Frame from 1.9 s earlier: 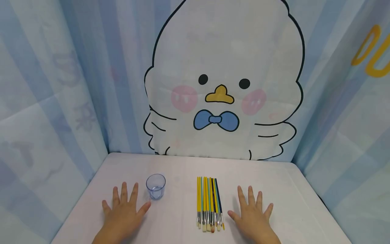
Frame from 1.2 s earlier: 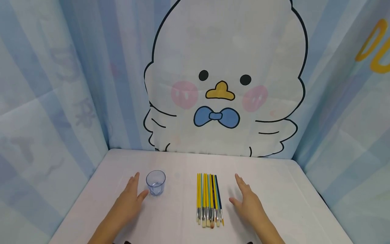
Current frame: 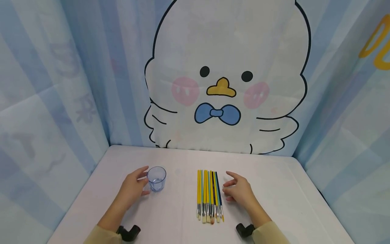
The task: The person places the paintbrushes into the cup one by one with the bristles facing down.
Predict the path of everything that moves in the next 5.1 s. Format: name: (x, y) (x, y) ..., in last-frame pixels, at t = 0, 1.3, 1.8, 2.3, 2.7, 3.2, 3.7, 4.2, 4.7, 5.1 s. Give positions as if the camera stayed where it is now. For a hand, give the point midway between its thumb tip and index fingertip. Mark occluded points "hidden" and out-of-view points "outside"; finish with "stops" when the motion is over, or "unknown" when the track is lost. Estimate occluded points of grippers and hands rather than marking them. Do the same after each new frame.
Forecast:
dark blue paintbrush: (219, 196) (219, 196) (219, 196) (220, 196) (221, 197) (221, 194) (220, 191) (212, 180) (201, 167) (187, 159)
right hand: (225, 179) (220, 183) (220, 184) (220, 184) (220, 184) (220, 183) (218, 179) (212, 168) (203, 157) (190, 150)

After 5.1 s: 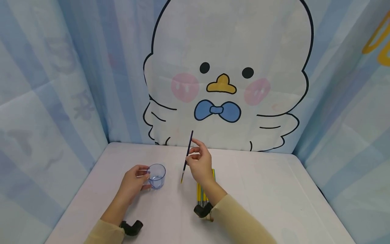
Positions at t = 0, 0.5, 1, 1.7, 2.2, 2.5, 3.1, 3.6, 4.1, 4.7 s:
dark blue paintbrush: (187, 157) (175, 150) (164, 154) (155, 162) (153, 163) (149, 162) stops
right hand: (190, 148) (178, 142) (166, 145) (157, 154) (155, 156) (156, 154) (169, 153) (180, 156) (192, 161) (208, 164)

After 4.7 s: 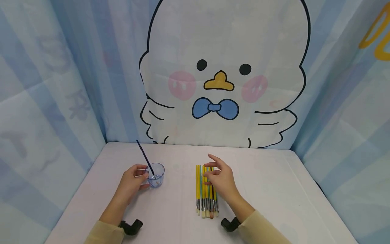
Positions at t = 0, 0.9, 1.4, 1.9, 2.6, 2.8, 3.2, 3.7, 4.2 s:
thin mint green paintbrush: (216, 195) (216, 195) (216, 195) (216, 195) (217, 190) (218, 189) (218, 189) (218, 189) (217, 185)
right hand: (207, 162) (219, 169) (217, 174) (217, 177) (216, 177) (217, 177) (217, 178) (217, 177) (216, 174)

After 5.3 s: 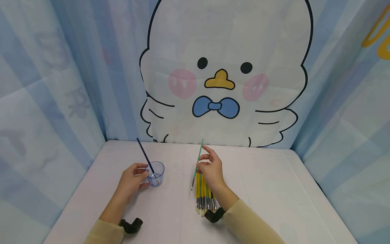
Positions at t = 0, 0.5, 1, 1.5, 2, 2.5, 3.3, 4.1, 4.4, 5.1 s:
thin mint green paintbrush: (197, 165) (185, 159) (176, 151) (167, 149) (164, 155) (155, 161) (150, 160) stops
right hand: (200, 153) (190, 148) (181, 140) (171, 138) (165, 145) (165, 151) (175, 155) (192, 159) (199, 160) (212, 164)

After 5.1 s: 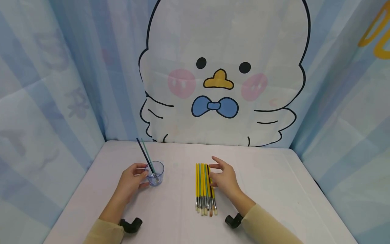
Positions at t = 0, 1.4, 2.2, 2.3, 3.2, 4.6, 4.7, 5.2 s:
yellow paintbrush: (213, 190) (213, 190) (215, 190) (215, 190) (211, 182) (193, 163) (192, 160) (178, 152)
right hand: (211, 164) (213, 177) (214, 177) (214, 177) (210, 170) (199, 151) (197, 149) (183, 142)

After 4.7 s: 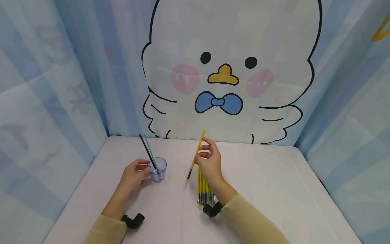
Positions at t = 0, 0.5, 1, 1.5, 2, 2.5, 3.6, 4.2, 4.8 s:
yellow paintbrush: (196, 157) (181, 149) (174, 145) (169, 148) (166, 152) (152, 154) stops
right hand: (200, 146) (186, 139) (180, 135) (172, 138) (168, 143) (169, 146) (186, 155) (197, 158) (206, 160)

